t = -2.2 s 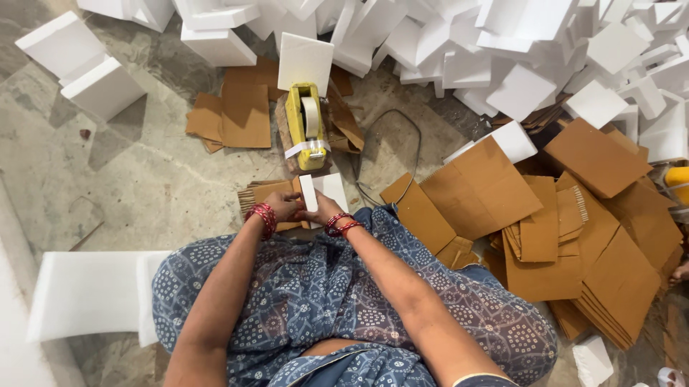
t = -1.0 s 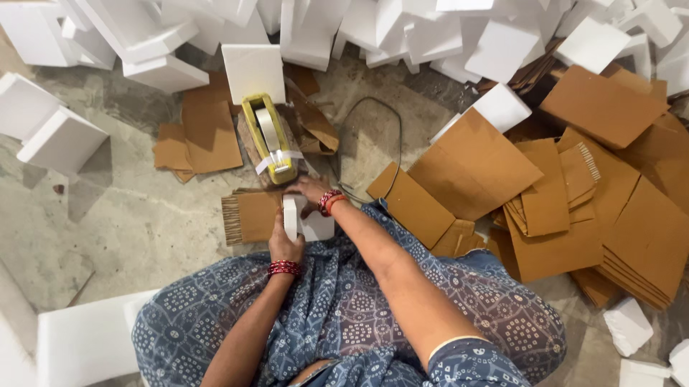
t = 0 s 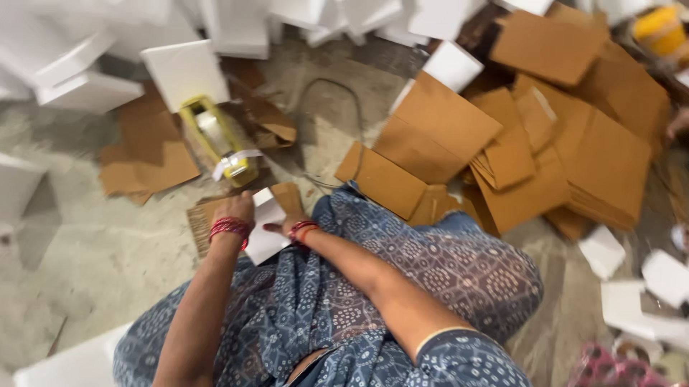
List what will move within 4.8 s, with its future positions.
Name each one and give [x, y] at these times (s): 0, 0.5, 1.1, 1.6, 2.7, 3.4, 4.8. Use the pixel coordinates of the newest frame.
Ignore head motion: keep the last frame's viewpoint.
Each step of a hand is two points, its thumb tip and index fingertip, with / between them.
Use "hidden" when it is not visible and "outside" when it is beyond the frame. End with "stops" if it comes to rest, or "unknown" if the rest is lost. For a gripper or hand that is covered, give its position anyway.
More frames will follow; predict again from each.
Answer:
white foam corner piece: [265, 226] [271, 222] [261, 222] [258, 208] [266, 220] stops
small creased brown cardboard sheet: [434, 204] [434, 204] [434, 204] [426, 186] [418, 195] [399, 197] [397, 176]
long brown cardboard sheet: [380, 180] [380, 180] [380, 180] [380, 180] [377, 167] stops
left hand: [247, 209]/[246, 200] [246, 208]/[243, 201] [238, 215]/[232, 206] [239, 203]/[228, 193] [244, 211]/[236, 200] [243, 213]/[239, 205] [241, 214]/[240, 206]
right hand: [263, 228]/[280, 221] [324, 194]/[327, 191] [451, 252]/[456, 240] [434, 221]/[437, 219] [417, 213]/[426, 195] [425, 173]/[439, 133] [408, 220]/[405, 213]

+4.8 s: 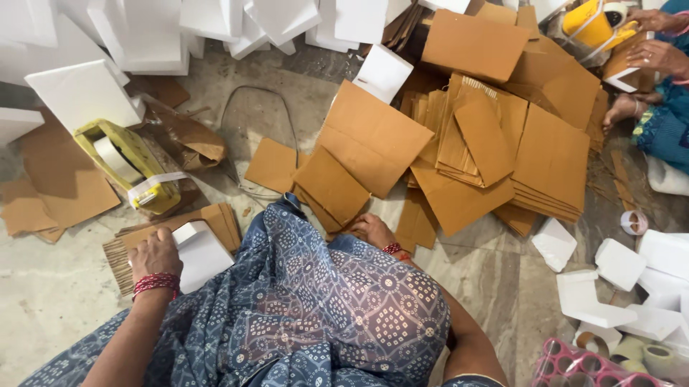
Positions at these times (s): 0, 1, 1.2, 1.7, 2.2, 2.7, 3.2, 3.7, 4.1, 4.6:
white foam corner piece: [200, 255] [192, 264] [193, 263] [176, 260] [195, 231] [182, 232] [179, 231] [171, 237] [170, 238] [181, 236]
small creased brown cardboard sheet: [332, 186] [324, 140] [252, 200] [200, 265] [189, 268] [177, 266] [179, 269] [183, 264] [179, 264] [191, 263]
left hand: [166, 250]/[164, 241] [159, 256]/[159, 249] [162, 255]/[165, 248] [179, 248]/[174, 239] [185, 255]/[180, 223] [158, 244]/[161, 233] [164, 248]/[164, 232] [172, 248]/[151, 235] [166, 248]/[151, 241] [169, 253]/[156, 248]
right hand: [354, 229]/[349, 222] [348, 148]/[346, 138] [275, 194]/[266, 181] [218, 258]/[214, 252] [214, 239]/[218, 226] [188, 240]/[196, 219] [188, 230]/[171, 220] [184, 239]/[170, 223] [182, 240]/[173, 221] [216, 235]/[205, 208]

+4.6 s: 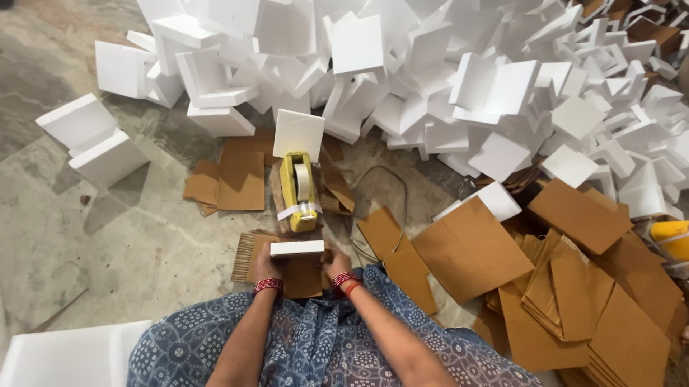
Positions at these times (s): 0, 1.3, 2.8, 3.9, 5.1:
white foam corner piece: [297, 249] [314, 248] [310, 243] [310, 246] [313, 257]
small creased brown cardboard sheet: [300, 275] [308, 275] [304, 271] [308, 270] [310, 289]
left hand: [281, 257]/[276, 248] [293, 252]/[303, 238] [299, 247]/[303, 238] [299, 254]/[303, 241] [322, 265]/[320, 253]
right hand: [321, 263]/[324, 238] [329, 251]/[319, 237] [315, 267]/[321, 260] [307, 217]/[306, 220] [313, 266]/[311, 243]

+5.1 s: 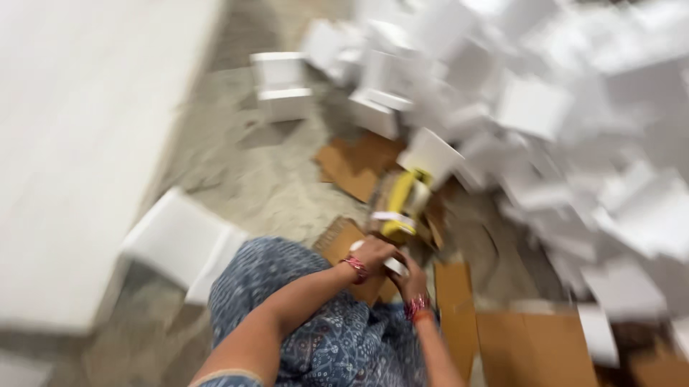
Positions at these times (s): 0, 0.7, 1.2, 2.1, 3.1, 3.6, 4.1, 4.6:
white foam corner piece: [390, 263] [419, 273] [415, 284] [419, 266] [403, 264] [399, 266] [397, 270] [395, 271]
small creased brown cardboard sheet: [371, 287] [399, 299] [392, 308] [394, 286] [392, 289] [390, 290] [388, 294] [388, 300]
left hand: [393, 274]/[398, 263] [401, 266]/[412, 254] [400, 275]/[409, 264] [400, 266]/[404, 253] [385, 254]/[392, 254] [386, 255]/[393, 259] [389, 263]/[396, 252] [390, 255]/[390, 255]
right hand: [385, 270]/[396, 250] [410, 284]/[421, 274] [416, 271]/[421, 267] [412, 268]/[409, 266] [421, 256]/[418, 258] [414, 236]/[410, 239] [395, 265]/[401, 262] [392, 273]/[400, 255]

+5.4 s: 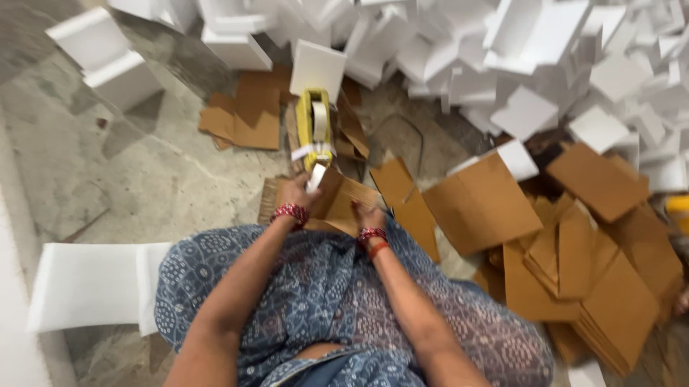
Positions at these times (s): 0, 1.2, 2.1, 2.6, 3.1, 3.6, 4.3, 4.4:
white foam corner piece: [317, 180] [341, 200] [323, 194] [324, 198] [322, 197] [324, 198] [330, 203] [331, 203]
small creased brown cardboard sheet: [340, 203] [333, 234] [317, 223] [321, 225] [319, 222] [323, 220] [321, 228] [323, 229]
left hand: [323, 189]/[314, 172] [336, 198]/[343, 196] [307, 200]/[318, 188] [308, 203]/[320, 192] [306, 205]/[317, 195] [307, 205]/[315, 194] stops
right hand: [353, 200]/[357, 204] [339, 194]/[352, 180] [336, 203]/[338, 204] [333, 207]/[337, 206] [333, 174]/[331, 177] [319, 195]/[319, 196] [329, 209]/[335, 189] [328, 208]/[337, 192]

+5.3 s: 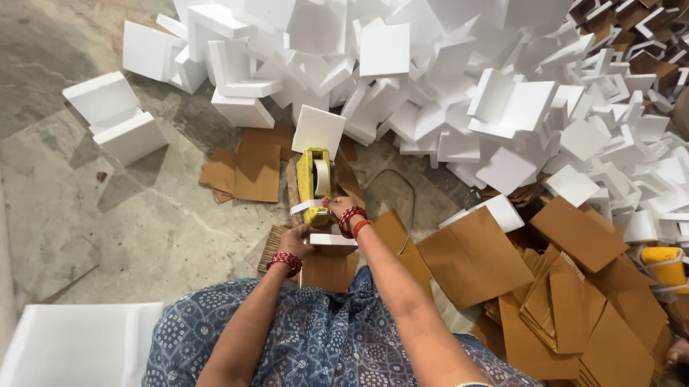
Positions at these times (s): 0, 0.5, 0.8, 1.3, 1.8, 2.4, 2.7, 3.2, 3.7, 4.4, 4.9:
white foam corner piece: [333, 241] [334, 226] [329, 234] [326, 236] [328, 243] [321, 244] [323, 242] [328, 250] [343, 255] [346, 264] [334, 243]
small creased brown cardboard sheet: [326, 268] [317, 252] [315, 261] [312, 263] [333, 273] [332, 274] [332, 271] [339, 279] [338, 288] [337, 282] [322, 266]
left hand: [316, 245]/[318, 229] [313, 232]/[316, 220] [310, 238]/[316, 226] [314, 244]/[309, 231] [322, 254]/[319, 243] [325, 256]/[311, 242] [324, 251]/[309, 236] [330, 259]/[321, 242] [337, 266]/[332, 247] [325, 261]/[328, 250] [316, 249]/[320, 235]
right hand: [319, 194]/[323, 203] [322, 249]/[322, 252] [311, 252]/[311, 255] [312, 258]/[318, 256] [313, 206]/[311, 211] [322, 235]/[327, 237] [326, 236]/[333, 238] [324, 232]/[331, 235] [343, 268]/[352, 246] [331, 213]/[335, 211] [339, 257]/[336, 261]

